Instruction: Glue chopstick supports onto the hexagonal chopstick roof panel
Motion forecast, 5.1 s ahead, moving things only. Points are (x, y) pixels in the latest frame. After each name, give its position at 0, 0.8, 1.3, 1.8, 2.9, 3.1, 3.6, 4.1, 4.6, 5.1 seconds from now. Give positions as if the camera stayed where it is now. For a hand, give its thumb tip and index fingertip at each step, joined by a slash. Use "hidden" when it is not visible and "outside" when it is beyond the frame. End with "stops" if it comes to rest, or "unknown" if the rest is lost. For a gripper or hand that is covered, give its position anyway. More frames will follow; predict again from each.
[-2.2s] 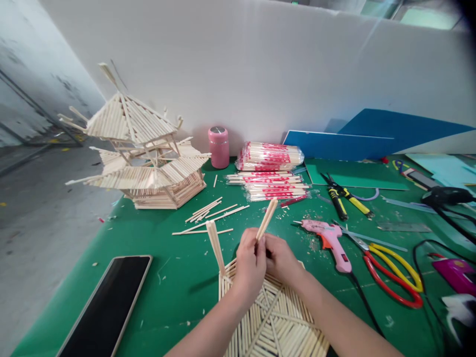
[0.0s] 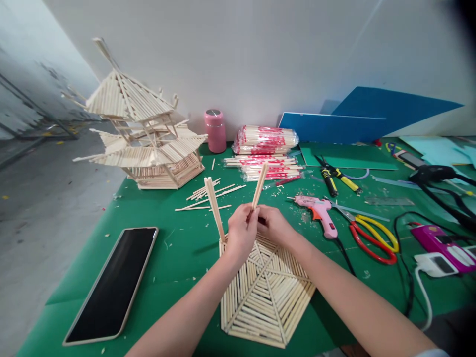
left hand: (257, 210)/(261, 211) (256, 211)/(262, 211) (255, 211)/(261, 214) (256, 212)/(261, 212) (260, 210)/(259, 203) (260, 209)/(257, 201) (259, 209)/(260, 209) (258, 213)/(261, 208) (257, 224)/(256, 210) (187, 220)/(195, 216)

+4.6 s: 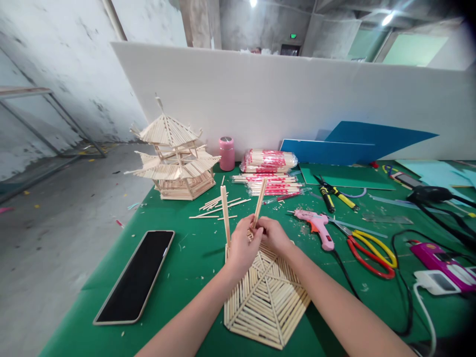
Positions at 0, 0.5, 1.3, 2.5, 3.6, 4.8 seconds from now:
left hand: (259, 229)/(259, 217) (205, 218)/(211, 216) (177, 176)/(182, 165) (227, 216)/(232, 209) (227, 216)/(234, 215) (226, 216)/(234, 216)
right hand: (251, 229)/(253, 231) (252, 229)/(251, 232) (252, 229)/(251, 232) (252, 229)/(251, 232) (252, 228)/(252, 234) (260, 228)/(257, 217)

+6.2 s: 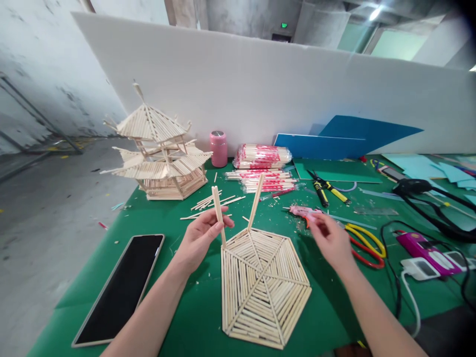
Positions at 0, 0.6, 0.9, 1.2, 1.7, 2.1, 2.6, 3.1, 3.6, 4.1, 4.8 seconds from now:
red and yellow scissors: (358, 239) (350, 240) (349, 242) (347, 245) (341, 255) (267, 248) (260, 235) (246, 225) (241, 221) (245, 222) (287, 252)
left hand: (222, 223)/(227, 210) (215, 229)/(222, 217) (218, 223)/(226, 214) (219, 222)/(227, 218) (219, 223)/(226, 219) (219, 224)/(227, 220) (220, 225)/(227, 221) (220, 227)/(227, 223) (220, 228)/(227, 224) (221, 227)/(227, 225) (222, 236)/(225, 221)
right hand: (311, 225)/(310, 216) (358, 246)/(357, 238) unknown

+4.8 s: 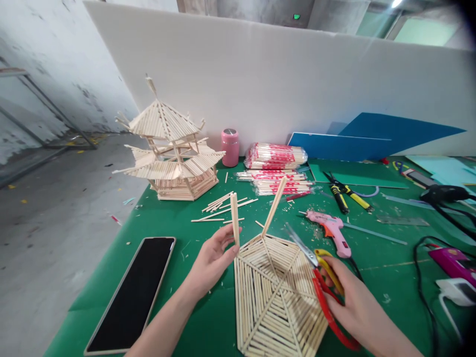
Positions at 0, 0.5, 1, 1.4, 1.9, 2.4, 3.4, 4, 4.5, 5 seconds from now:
hexagonal chopstick panel with upright supports: (279, 288) (277, 287) (287, 270) (284, 274) stops
red and yellow scissors: (318, 273) (321, 261) (308, 229) (320, 293) (298, 300) (289, 294) (290, 292) (285, 298) stops
left hand: (240, 245)/(242, 228) (232, 288)/(236, 260) (247, 310)/(240, 279) (240, 289)/(245, 272) (238, 293)/(248, 292) (242, 294)/(249, 301) (242, 289)/(249, 301) (241, 287)/(250, 299) (241, 287)/(250, 299) (240, 286)/(248, 295)
right hand: (323, 285)/(319, 258) (321, 270)/(315, 253) (309, 231)/(302, 221) (322, 309)/(317, 271) (300, 328)/(295, 274) (289, 322)/(285, 268) (299, 319)/(296, 291) (285, 328)/(292, 295) (302, 326)/(296, 299) (290, 324)/(292, 296)

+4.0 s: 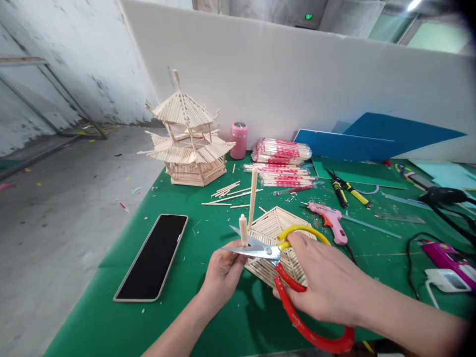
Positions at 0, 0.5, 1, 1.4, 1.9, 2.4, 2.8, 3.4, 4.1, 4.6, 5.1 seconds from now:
hexagonal chopstick panel with upright supports: (284, 252) (284, 252) (284, 252) (284, 252) (284, 252) (288, 246) (291, 246) (284, 238) (278, 227) (284, 231) (283, 237)
red and yellow scissors: (286, 261) (287, 263) (285, 262) (285, 263) (287, 256) (323, 237) (330, 261) (318, 233) (309, 202) (363, 295) (362, 312)
left hand: (248, 251)/(255, 262) (248, 252)/(255, 262) (247, 251)/(254, 260) (247, 253)/(254, 262) (246, 253)/(256, 253) (249, 251)/(256, 251) (250, 252)/(255, 244) (259, 273)/(251, 251) (281, 292)/(281, 267) (302, 285)/(309, 282) (304, 288)/(307, 278)
right hand: (285, 282)/(292, 259) (299, 283)/(295, 263) (289, 281)/(291, 261) (281, 286)/(290, 260) (288, 277)/(286, 247) (317, 242)/(318, 232) (321, 263)/(322, 250) (310, 238)/(310, 230) (299, 209)/(301, 202) (353, 306)/(355, 282) (357, 326)/(354, 290)

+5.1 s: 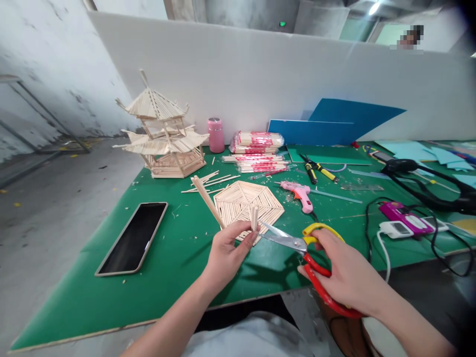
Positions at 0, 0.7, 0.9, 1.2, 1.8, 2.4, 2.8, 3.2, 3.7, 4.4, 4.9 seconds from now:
red and yellow scissors: (309, 253) (295, 237) (294, 235) (292, 232) (290, 232) (291, 232) (292, 231) (287, 224) (286, 219) stops
left hand: (256, 235)/(260, 229) (255, 231)/(262, 232) (255, 232)/(262, 237) (255, 231)/(260, 240) (252, 230)/(257, 237) (250, 231)/(256, 236) (251, 230)/(257, 236) (252, 228)/(260, 237) (251, 230)/(257, 236) (254, 227)/(260, 237) (251, 230)/(260, 232)
right hand: (305, 264)/(305, 239) (290, 252)/(291, 225) (290, 251)/(290, 225) (289, 249)/(291, 227) (289, 245)/(290, 226) (296, 242)/(291, 226) (295, 238)/(290, 224) (286, 237)/(283, 214) (287, 235)/(282, 212) (287, 235)/(283, 212) (290, 225)/(286, 213)

